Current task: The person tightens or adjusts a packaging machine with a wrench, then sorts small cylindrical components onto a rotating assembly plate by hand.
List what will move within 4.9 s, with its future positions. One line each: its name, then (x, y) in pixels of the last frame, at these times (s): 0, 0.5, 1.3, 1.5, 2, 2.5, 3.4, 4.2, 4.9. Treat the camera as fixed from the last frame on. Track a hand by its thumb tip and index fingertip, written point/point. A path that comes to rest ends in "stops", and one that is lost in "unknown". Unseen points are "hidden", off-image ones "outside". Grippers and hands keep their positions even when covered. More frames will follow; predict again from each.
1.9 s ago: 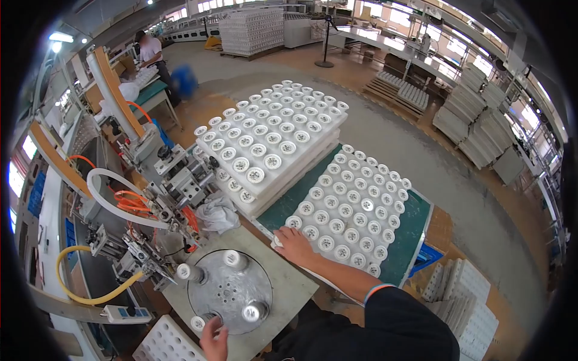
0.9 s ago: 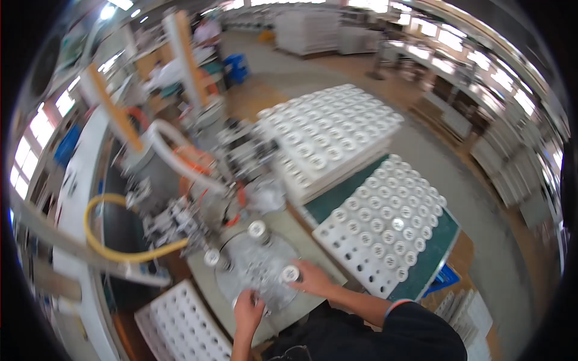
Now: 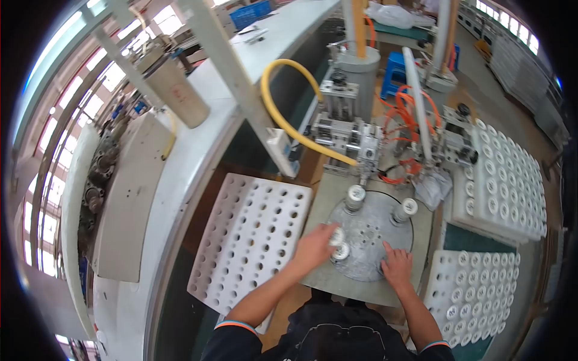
white LED bulb body: (357, 193) (357, 193) (357, 193) (357, 193) (357, 193) (399, 262) hidden hidden hidden
white LED bulb body: hidden hidden hidden hidden (392, 266) (339, 249) (339, 249) (339, 249) hidden
left hand: (334, 249)/(336, 224) (228, 186)/(216, 172) (320, 233)/(329, 219) (397, 274)/(413, 251) (391, 255)/(395, 248) (392, 269)/(407, 254) (242, 192)/(236, 175) (395, 277)/(408, 265) (386, 254)/(393, 244)
right hand: (384, 261)/(387, 242) (401, 286)/(410, 274) (436, 333)/(454, 330) (439, 329)/(457, 324) (389, 274)/(403, 257) (416, 268)/(430, 258) (414, 298)/(423, 291) (452, 299)/(468, 295) (399, 284)/(418, 270)

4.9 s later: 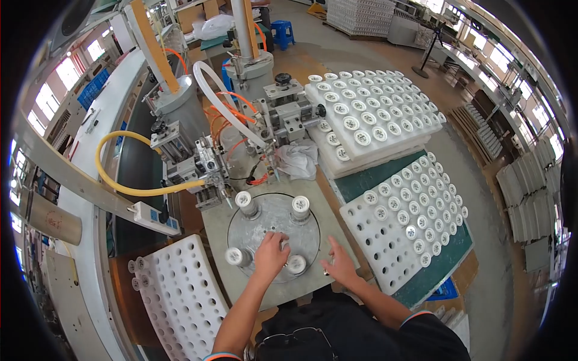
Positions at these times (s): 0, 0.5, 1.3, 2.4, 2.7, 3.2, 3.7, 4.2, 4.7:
white LED bulb body: (301, 205) (245, 255) hidden hidden hidden hidden hidden hidden hidden
white LED bulb body: hidden hidden hidden (307, 248) (251, 270) (251, 270) (251, 270) (251, 270) hidden
white LED bulb body: hidden hidden hidden (289, 235) (289, 235) (303, 261) (149, 262) (160, 255) hidden
left hand: (286, 248)/(285, 236) (252, 265)/(241, 245) (164, 276)/(146, 260) (288, 261)/(286, 250) (281, 261)/(277, 248) (306, 259)/(302, 237) (165, 264)/(149, 254) (171, 269)/(146, 252) (278, 271)/(269, 246)
right hand: (324, 261)/(330, 238) (298, 250)/(290, 231) (359, 240)/(364, 229) (307, 259)/(306, 241) (306, 277)/(312, 258) (316, 241)/(315, 226) (297, 256)/(294, 237) (376, 222)/(382, 210) (378, 196)/(389, 180)

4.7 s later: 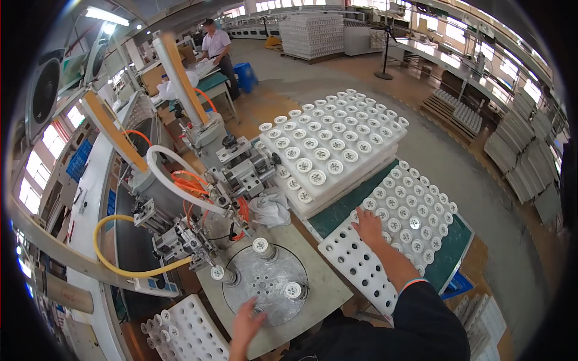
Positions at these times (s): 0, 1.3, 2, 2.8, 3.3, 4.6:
white LED bulb body: hidden hidden hidden (324, 271) (291, 295) (244, 318)
left hand: (266, 317)/(253, 297) (209, 321)/(192, 309) (191, 325)/(170, 312) (279, 299)/(278, 291) (266, 302)/(263, 294) (200, 315)/(180, 302)
right hand: (352, 225)/(359, 207) (279, 296)/(264, 283) (369, 258)/(373, 246) (322, 281)/(324, 262) (298, 308)/(292, 283) (335, 284)/(336, 273)

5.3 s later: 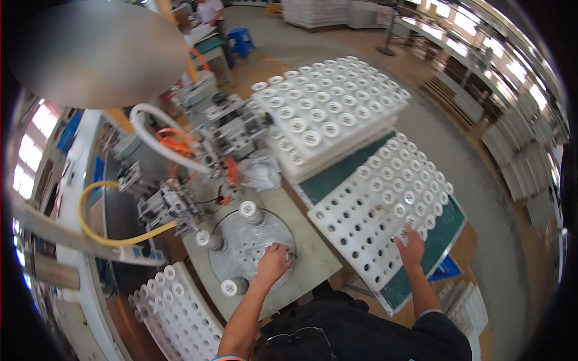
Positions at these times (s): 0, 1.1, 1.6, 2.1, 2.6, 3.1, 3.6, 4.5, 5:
white LED bulb body: hidden (282, 251) (154, 333) hidden hidden hidden hidden hidden hidden
white LED bulb body: hidden hidden hidden hidden hidden (317, 216) (269, 274) stops
white LED bulb body: hidden hidden hidden hidden hidden (240, 216) (240, 216) (132, 335) hidden
left hand: (287, 264)/(287, 248) (284, 260)/(282, 239) (161, 334)/(144, 330) (160, 337)/(142, 333) (263, 283)/(248, 260) (263, 275)/(261, 266) (254, 266)/(247, 256) (157, 331)/(144, 326) unknown
right hand: (396, 241)/(408, 224) (295, 239)/(297, 222) (263, 270)/(250, 254) (306, 262)/(306, 249) (366, 186)/(375, 171) (311, 225)/(310, 204) (289, 277)/(279, 253) (265, 263)/(258, 247) unknown

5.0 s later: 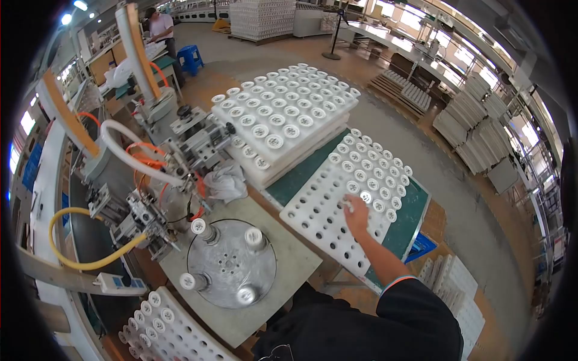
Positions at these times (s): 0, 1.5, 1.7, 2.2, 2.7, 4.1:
white LED bulb body: hidden (264, 253) (234, 284) (157, 356) hidden hidden

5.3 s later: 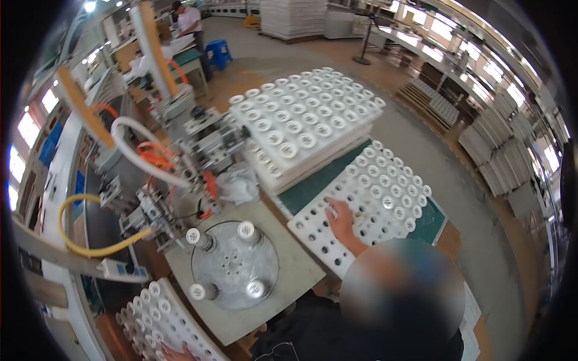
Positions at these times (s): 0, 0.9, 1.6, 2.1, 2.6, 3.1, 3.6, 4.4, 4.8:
white LED bulb body: hidden (276, 248) (215, 302) (215, 302) (215, 302) (215, 302) hidden hidden hidden
white LED bulb body: hidden (227, 221) (262, 262) (171, 344) hidden hidden hidden hidden hidden
white LED bulb body: hidden hidden hidden hidden hidden hidden (267, 260) (214, 301) (214, 301)
white LED bulb body: hidden hidden hidden hidden hidden hidden (223, 224) (259, 268) (182, 336)
left hand: (184, 342)/(162, 341) (253, 294)/(251, 287) (265, 271)/(254, 252) (183, 342)/(163, 337) (187, 339)/(165, 336) (271, 276)/(256, 256) (249, 303)/(246, 296) (264, 280)/(252, 260) (196, 336)/(174, 331)
right hand: (325, 213)/(327, 201) (280, 256)/(273, 236) (275, 245)/(275, 226) (249, 280)/(232, 267) (311, 231)/(313, 216) (372, 200)/(379, 185) (271, 268)/(265, 249) (264, 255)/(258, 241) (251, 277)/(239, 271)

